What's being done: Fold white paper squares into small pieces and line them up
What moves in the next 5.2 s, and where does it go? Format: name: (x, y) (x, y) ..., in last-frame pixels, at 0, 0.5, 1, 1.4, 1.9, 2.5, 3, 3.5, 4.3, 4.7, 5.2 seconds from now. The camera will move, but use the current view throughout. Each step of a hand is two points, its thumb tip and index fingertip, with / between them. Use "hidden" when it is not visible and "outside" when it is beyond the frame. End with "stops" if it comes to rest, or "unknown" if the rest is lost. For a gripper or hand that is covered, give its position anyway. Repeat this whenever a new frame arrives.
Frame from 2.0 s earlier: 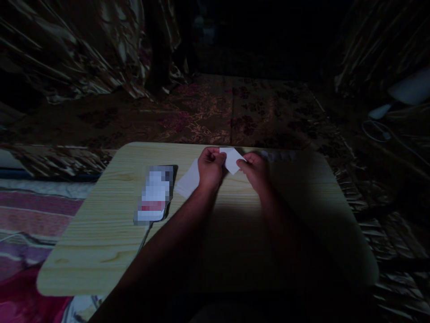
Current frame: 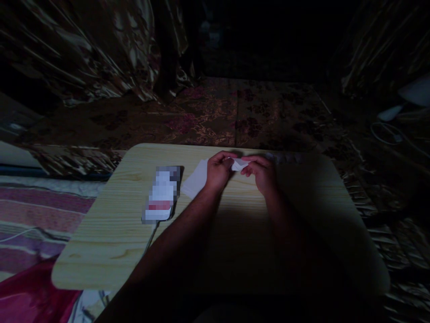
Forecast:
left hand: (234, 160)/(236, 157) (239, 160)/(237, 161) (238, 157)/(234, 151) (241, 158)/(238, 154) (242, 160)/(240, 155) (240, 157)/(236, 154) (241, 159)/(237, 156) (239, 159)/(233, 148) (241, 159)/(237, 163) stops
right hand: (249, 163)/(242, 159) (249, 162)/(244, 159) (241, 163)/(245, 162) (245, 158)/(244, 163) (243, 160)/(245, 163) (241, 162)/(243, 160) (241, 161)/(242, 164) (239, 164)/(240, 165) (241, 163)/(242, 166) stops

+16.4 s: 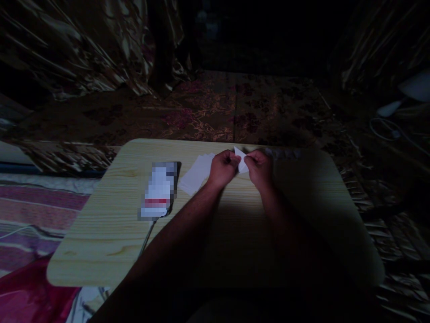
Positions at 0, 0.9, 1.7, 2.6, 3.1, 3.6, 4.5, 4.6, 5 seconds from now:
folded white paper: (241, 161) (246, 158) (246, 157) (250, 156) (250, 156) (246, 152) (245, 159) stops
left hand: (242, 157)/(237, 162) (246, 159)/(240, 168) (247, 160)/(241, 167) (246, 163)/(243, 167) (246, 163)/(242, 168) (251, 164)/(245, 165) (243, 155)/(238, 160) stops
right hand: (246, 158)/(245, 160) (250, 155)/(249, 158) (251, 154)/(250, 157) (254, 153)/(254, 155) (255, 153)/(254, 155) (252, 152)/(251, 154) stops

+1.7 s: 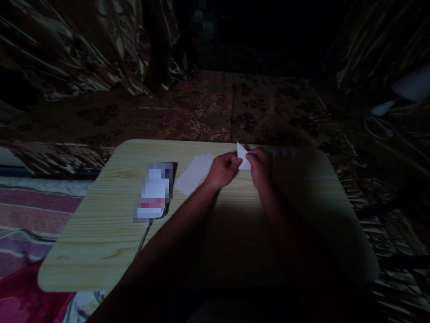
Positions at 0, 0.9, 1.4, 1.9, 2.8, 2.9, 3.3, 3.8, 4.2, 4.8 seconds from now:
folded white paper: (243, 157) (247, 155) (247, 155) (243, 151) (242, 158) (242, 158) (241, 158) (233, 160) stops
left hand: (244, 159)/(238, 167) (243, 162)/(240, 166) (243, 163)/(239, 168) (248, 163)/(242, 164) (239, 154)/(235, 160) (239, 155)/(235, 160) (238, 154)/(234, 158) stops
right hand: (248, 154)/(247, 156) (251, 153)/(250, 155) (251, 152)/(251, 155) (248, 152)/(247, 154) (245, 152)/(245, 155) (245, 152)/(245, 155) (247, 150)/(245, 155) (241, 152)/(239, 160) (239, 154)/(237, 161) (244, 150)/(237, 157)

